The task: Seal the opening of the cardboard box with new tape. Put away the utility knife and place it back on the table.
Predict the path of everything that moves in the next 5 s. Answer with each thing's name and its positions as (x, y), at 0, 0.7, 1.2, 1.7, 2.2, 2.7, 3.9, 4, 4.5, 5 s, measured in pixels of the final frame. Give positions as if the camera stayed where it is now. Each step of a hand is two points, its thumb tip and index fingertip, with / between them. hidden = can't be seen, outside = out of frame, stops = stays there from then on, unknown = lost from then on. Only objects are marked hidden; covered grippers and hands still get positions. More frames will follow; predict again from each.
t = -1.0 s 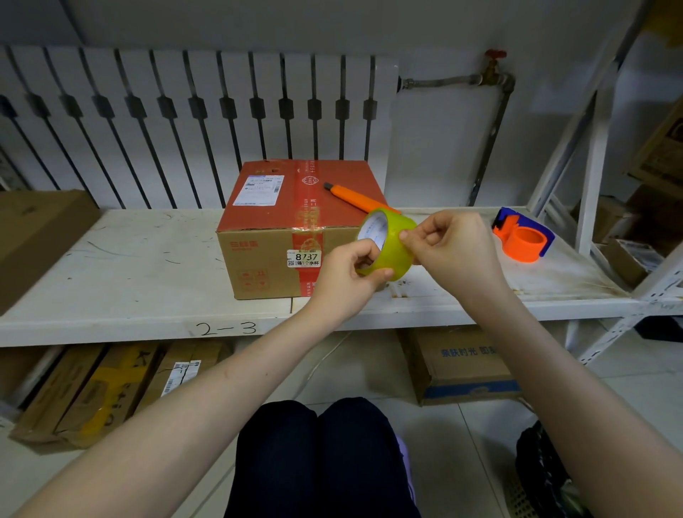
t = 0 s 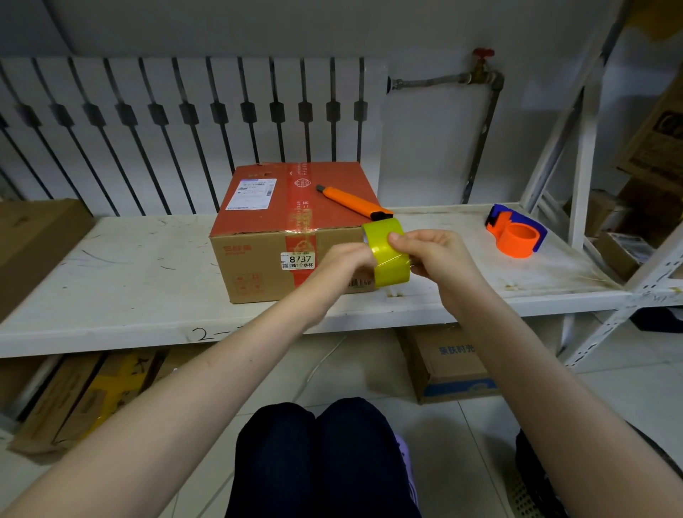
yellow-green tape roll: (386, 252) (367, 267) (372, 274) (380, 266) (398, 267) (463, 251) (493, 236) (486, 241) stops
left hand: (393, 271)/(392, 270) (368, 245)/(361, 249) (367, 226)/(382, 252) (388, 251)/(380, 260) (400, 278)/(404, 256) (441, 258)/(448, 245) (399, 192)/(411, 194) (391, 191)/(404, 192) (325, 199)/(337, 195) (347, 168)/(359, 180)
right hand: (387, 235)/(388, 247) (406, 237)/(393, 229) (382, 249)/(384, 252) (392, 242)/(401, 242) (413, 249)/(413, 247) (459, 277)/(460, 271) (463, 241)/(465, 229) (442, 221)/(440, 212) (359, 204)/(371, 207) (379, 196)/(361, 206)

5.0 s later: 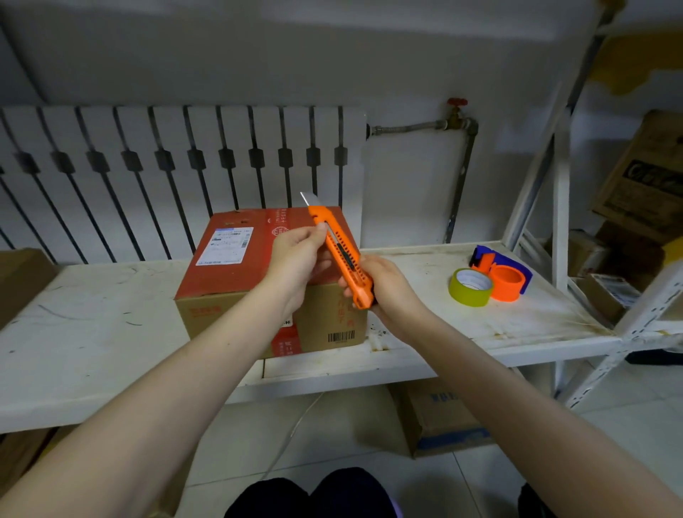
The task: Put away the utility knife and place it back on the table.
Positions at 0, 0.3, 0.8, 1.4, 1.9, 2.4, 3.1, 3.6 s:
orange utility knife: (341, 255) (348, 266) (346, 272) (345, 278) (345, 273) (348, 277) (354, 270) (426, 269)
left hand: (324, 226)/(336, 239) (336, 229)/(348, 246) (332, 230)/(347, 247) (329, 239)/(342, 252) (329, 233)/(342, 243) (332, 243)/(343, 251) (332, 244)/(341, 250) (362, 263)/(362, 254)
right hand: (357, 255)/(338, 267) (351, 254)/(337, 283) (347, 263)/(330, 284) (340, 284)/(325, 289) (348, 280)/(330, 300) (349, 288)/(338, 309) (379, 306)/(376, 290) (435, 297)/(433, 291)

